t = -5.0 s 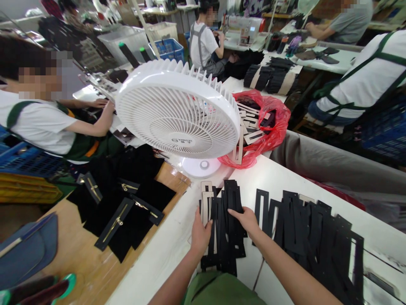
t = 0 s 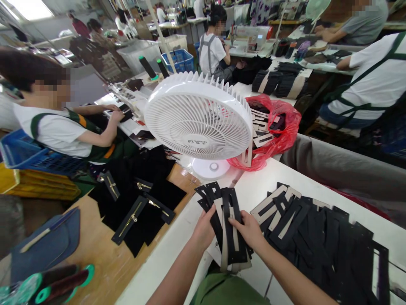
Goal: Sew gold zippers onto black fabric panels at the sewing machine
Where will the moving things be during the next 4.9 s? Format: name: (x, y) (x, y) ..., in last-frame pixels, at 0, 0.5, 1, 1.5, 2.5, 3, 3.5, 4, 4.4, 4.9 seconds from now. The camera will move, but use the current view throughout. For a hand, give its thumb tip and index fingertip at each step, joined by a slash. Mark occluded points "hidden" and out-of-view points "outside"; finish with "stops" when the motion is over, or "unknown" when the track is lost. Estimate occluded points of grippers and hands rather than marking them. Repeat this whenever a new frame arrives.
bunch of black and beige slotted strips: (225, 227) (222, 225) (225, 221) (224, 219) (228, 220) (233, 224) (216, 218) (230, 224) (226, 216) (249, 208)
left hand: (219, 205)/(221, 201) (220, 214)/(213, 206) (223, 215)/(221, 208) (216, 212)/(211, 208) (221, 212)/(217, 207) (233, 213)/(228, 208) (224, 210)/(219, 205) (227, 204)/(229, 205) (227, 204)/(223, 199) (258, 203)/(252, 199)
right hand: (227, 220)/(232, 219) (239, 217)/(236, 218) (238, 214)/(236, 215) (246, 209)/(243, 210) (249, 211)/(246, 208) (243, 221)/(243, 218) (307, 236)/(307, 227) (239, 227)/(242, 223) (256, 217)/(255, 221) (257, 208)/(256, 214)

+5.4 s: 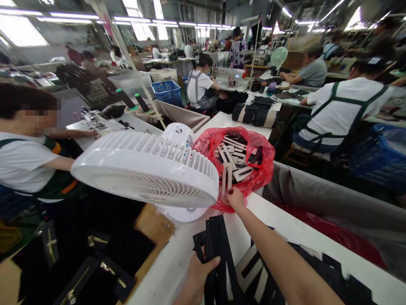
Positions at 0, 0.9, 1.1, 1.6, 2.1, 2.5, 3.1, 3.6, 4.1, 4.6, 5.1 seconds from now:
bunch of black and beige slotted strips: (217, 256) (271, 274) hidden hidden hidden hidden hidden hidden hidden hidden hidden
red plastic bag: (236, 165) (238, 168) (237, 164) (238, 167) (242, 172) stops
bunch of beige and black slotted strips: (232, 157) (232, 157) (232, 157) (231, 163) (236, 162) (233, 162) (233, 163) (232, 160) (243, 131) (242, 159) (218, 265)
left hand: (222, 256)/(218, 245) (267, 251)/(265, 229) (252, 198)/(257, 190) (221, 173)/(209, 165) (224, 162)/(224, 156) (220, 171)/(219, 162) (221, 171)/(224, 164) (220, 162)/(221, 159) (225, 161)/(222, 158) unknown
right hand: (225, 189)/(228, 189) (282, 284)/(274, 275) (258, 200)/(251, 197) (223, 163)/(233, 145) (228, 150)/(231, 144) (231, 150)/(233, 145) (226, 152)/(227, 146) (224, 148)/(225, 144) (243, 116)/(245, 114) (241, 143)/(241, 141) (225, 242)/(226, 240)

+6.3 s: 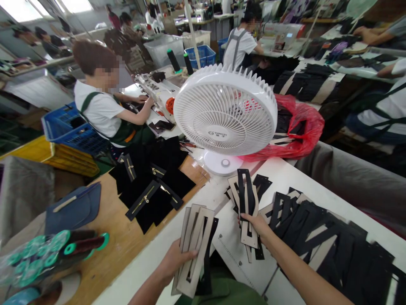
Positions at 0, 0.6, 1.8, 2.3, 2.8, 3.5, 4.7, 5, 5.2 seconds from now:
bunch of beige and black slotted strips: (222, 230) (229, 209) (303, 222) (266, 221) (241, 220) (213, 226) (223, 228) (221, 228) (222, 231)
left hand: (200, 252)/(199, 242) (225, 197)/(222, 195) (319, 219)/(306, 209) (316, 205)/(305, 190) (261, 216)/(248, 197) (219, 215)/(217, 209) (216, 208)/(220, 207) (221, 217)/(219, 212) (219, 218)/(217, 214)

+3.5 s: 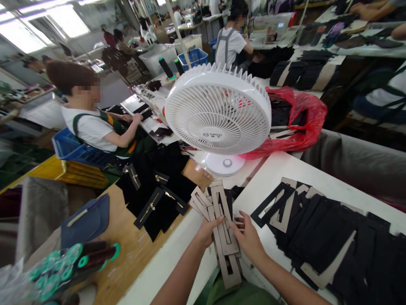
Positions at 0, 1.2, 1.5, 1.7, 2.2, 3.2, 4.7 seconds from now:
bunch of beige and black slotted strips: (219, 229) (230, 231) (227, 230) (229, 233) (227, 234) (213, 231) (195, 232)
left hand: (225, 217)/(222, 210) (220, 210)/(225, 208) (226, 219)/(225, 214) (224, 220)/(223, 216) (221, 220)/(215, 215) (205, 227)/(204, 224) (186, 234)/(186, 231)
right hand: (231, 222)/(235, 211) (228, 219)/(227, 213) (227, 227)/(227, 217) (235, 218)/(232, 220) (247, 218)/(246, 221) (216, 191)/(217, 192) (209, 199)/(209, 203)

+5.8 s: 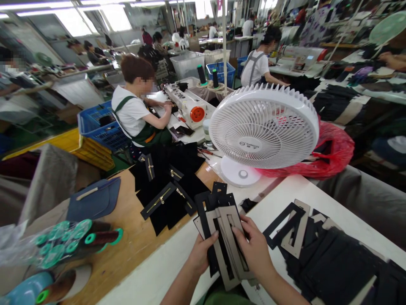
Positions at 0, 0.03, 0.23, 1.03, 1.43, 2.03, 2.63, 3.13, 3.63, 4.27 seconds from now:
bunch of beige and black slotted strips: (222, 237) (224, 237) (227, 238) (213, 231) (226, 234) (240, 235) (241, 235) (246, 236) (247, 239) (265, 240)
left hand: (219, 233)/(219, 226) (219, 233)/(219, 226) (218, 233)/(219, 224) (209, 226)/(209, 220) (223, 228)/(223, 221) (240, 230)/(241, 225) (234, 227)/(235, 224) (241, 233)/(241, 225) (241, 236)/(239, 228) (240, 220)/(239, 222)
right hand: (234, 228)/(229, 224) (235, 227)/(231, 224) (239, 224)/(235, 225) (279, 225)/(272, 222) (338, 253)/(325, 249) (326, 253)/(327, 248) (263, 231)/(257, 231) (257, 224)/(251, 224) (256, 228)/(253, 228) (281, 228)/(277, 228)

